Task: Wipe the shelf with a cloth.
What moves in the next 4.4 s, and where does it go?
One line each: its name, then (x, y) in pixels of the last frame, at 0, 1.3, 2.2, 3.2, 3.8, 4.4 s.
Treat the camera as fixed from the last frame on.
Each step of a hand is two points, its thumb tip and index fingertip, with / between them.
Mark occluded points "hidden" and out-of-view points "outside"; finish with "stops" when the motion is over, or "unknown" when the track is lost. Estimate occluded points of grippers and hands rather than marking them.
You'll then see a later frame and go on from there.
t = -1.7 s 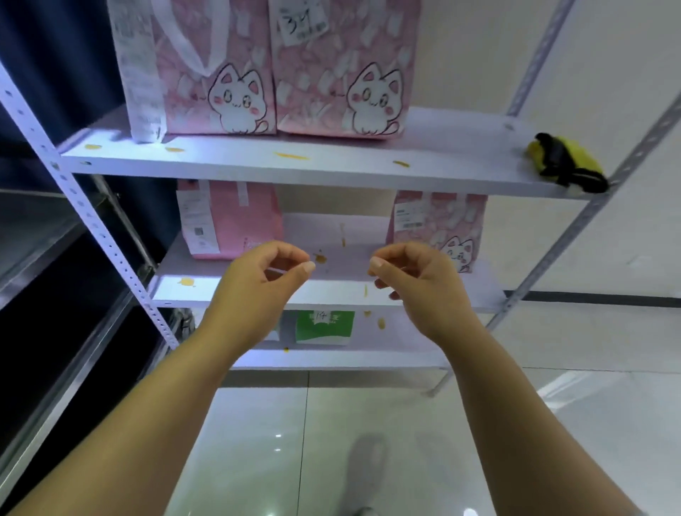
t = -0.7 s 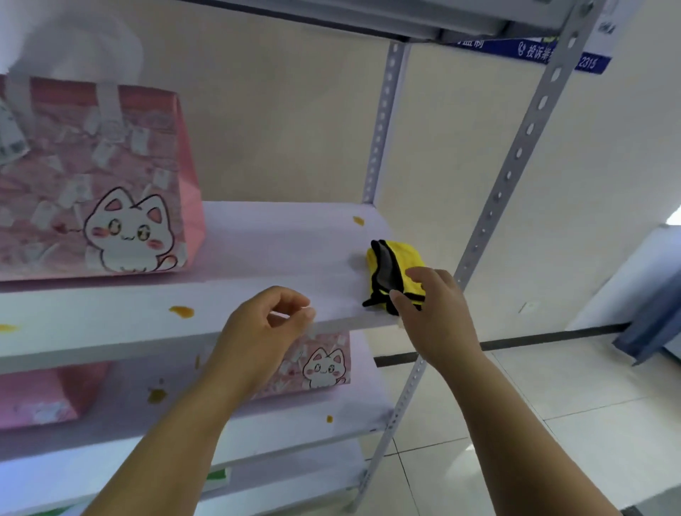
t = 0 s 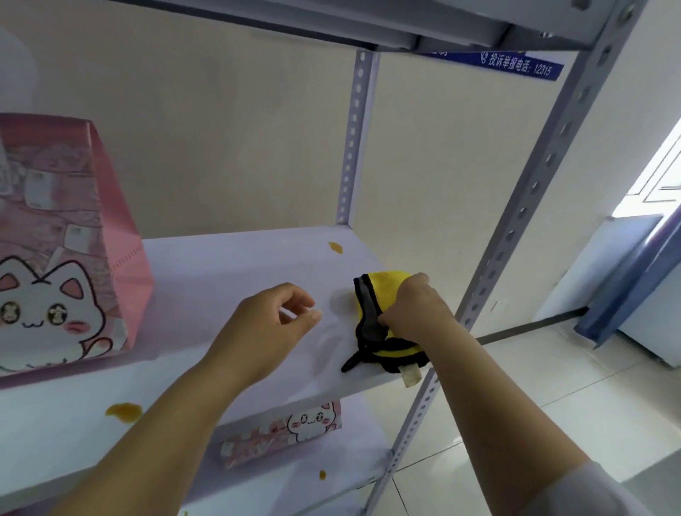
yellow cloth with black trim: (385, 319) (335, 334) (361, 253) (305, 245) (311, 235) (308, 240)
left hand: (318, 308)/(313, 309) (271, 339)/(270, 325) (279, 294)/(270, 284) (277, 297)/(272, 275) stops
right hand: (385, 314)/(412, 292) (323, 351)/(319, 308) (356, 261)/(361, 242) (292, 250)/(286, 237) (298, 239)/(294, 227) (297, 245)/(290, 233)

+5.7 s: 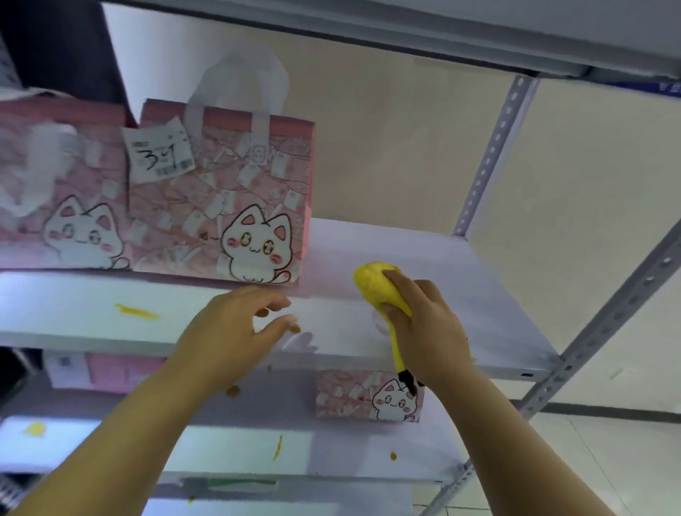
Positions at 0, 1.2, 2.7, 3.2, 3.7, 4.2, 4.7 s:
yellow cloth with black trim: (387, 303) (301, 233) (459, 293) (397, 319) (267, 316) (310, 313) (296, 305)
pink patterned cat bag with handwritten 329 tag: (223, 195) (238, 198) (349, 206) stops
left hand: (292, 316)/(292, 303) (147, 218)/(144, 189) (373, 234)/(364, 220) (271, 292)/(272, 286) (187, 369)/(200, 359) (178, 371)/(206, 341) (192, 352)/(215, 338)
right hand: (387, 302)/(386, 268) (291, 208)/(289, 202) (456, 287)/(465, 268) (388, 317)/(393, 292) (254, 312)/(259, 291) (298, 308)/(306, 293) (291, 300)/(284, 279)

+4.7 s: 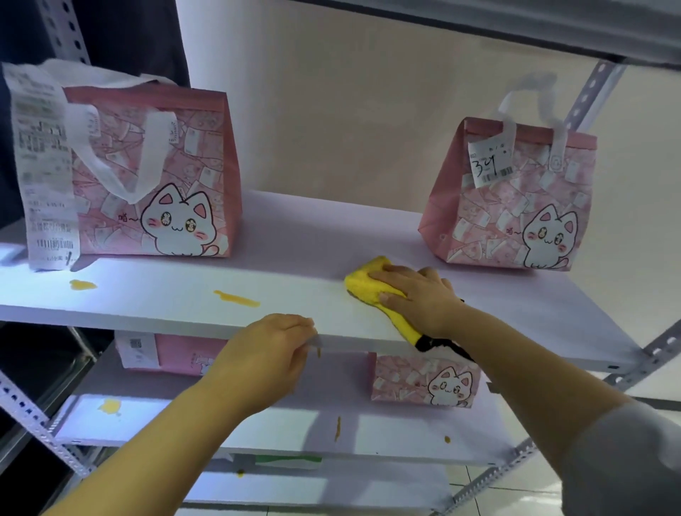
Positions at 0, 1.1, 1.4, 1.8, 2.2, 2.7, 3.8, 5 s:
yellow cloth with black trim: (383, 295) (281, 276) (323, 280) (216, 305) (281, 313) (237, 312) (248, 195) (283, 246)
pink patterned cat bag with long receipt: (138, 172) (138, 172) (138, 172) (138, 172) (138, 172) (138, 172) (179, 174) (282, 174)
left hand: (305, 340)/(321, 327) (186, 322)/(175, 311) (169, 335)/(166, 315) (139, 350)/(150, 317) (129, 344)/(150, 306) (124, 343)/(151, 305) (112, 192)/(82, 129) (163, 216)/(167, 182)
right hand: (380, 290)/(369, 269) (282, 280)/(264, 257) (317, 275)/(317, 254) (202, 302)/(209, 274) (272, 303)/(281, 281) (226, 310)/(232, 285) (248, 166)/(252, 156) (279, 225)/(288, 215)

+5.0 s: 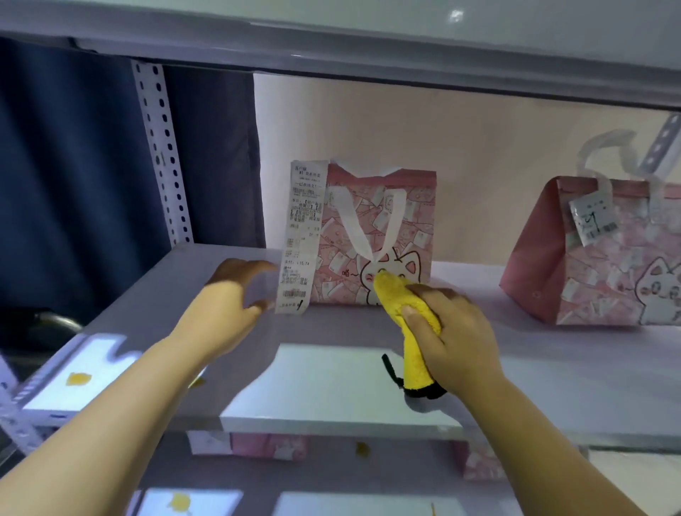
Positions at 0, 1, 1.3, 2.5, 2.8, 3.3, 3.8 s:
yellow cloth with black trim: (411, 328) (188, 391) (182, 372) (90, 368) (133, 381) (100, 389) (179, 319)
left hand: (270, 297)/(274, 263) outside outside outside outside outside outside
right hand: (410, 307)/(406, 291) (170, 387)/(177, 352) (158, 356)/(159, 332) (51, 364)/(46, 356) (120, 378)/(97, 370) (88, 393)/(59, 383) (161, 316)/(148, 302)

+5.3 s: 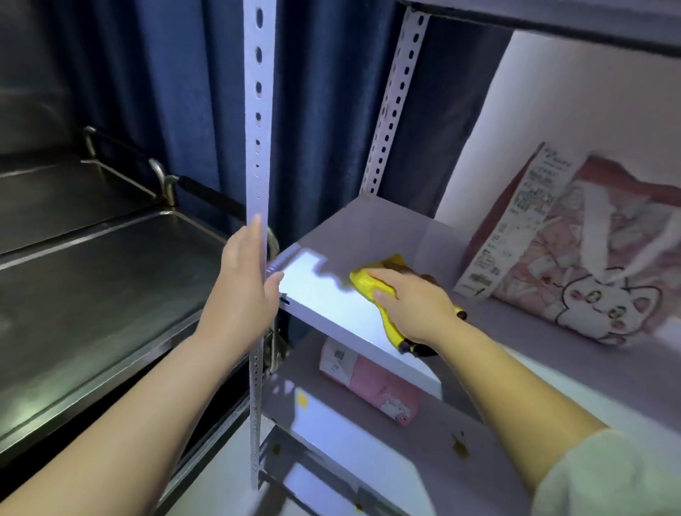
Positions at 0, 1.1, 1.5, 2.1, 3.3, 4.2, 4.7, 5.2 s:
yellow cloth with black trim: (383, 296) outside outside outside outside outside outside outside
left hand: (276, 271)/(256, 215) outside/(372, 492) outside outside outside/(661, 505) outside outside outside
right hand: (372, 285)/(362, 269) outside outside outside outside outside outside outside

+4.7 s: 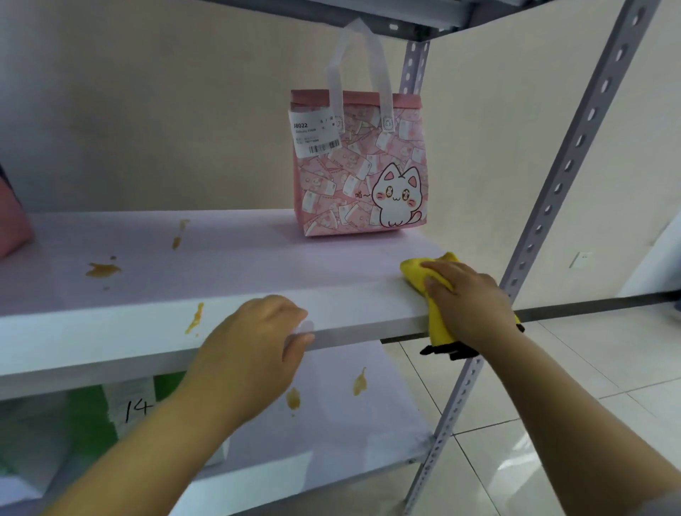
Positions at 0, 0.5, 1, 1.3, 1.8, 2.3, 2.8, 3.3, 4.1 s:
yellow cloth with black trim: (436, 298) (415, 292) (346, 304) (287, 294) (239, 336) (218, 336) (149, 326) (79, 298) (118, 304)
left hand: (307, 337)/(304, 323) (288, 353)/(300, 341) (231, 364)/(226, 341) (134, 380)/(103, 358) (87, 403)/(69, 361) (85, 409)/(69, 358) (41, 358)/(40, 350) outside (12, 327)/(11, 334)
right hand: (429, 276)/(421, 261) (399, 269)/(390, 258) (326, 288)/(312, 264) (265, 275)/(255, 258) (218, 331)/(186, 313) (194, 338)/(160, 314) (109, 328)/(118, 287) (69, 306)/(36, 280) (131, 322)/(79, 293)

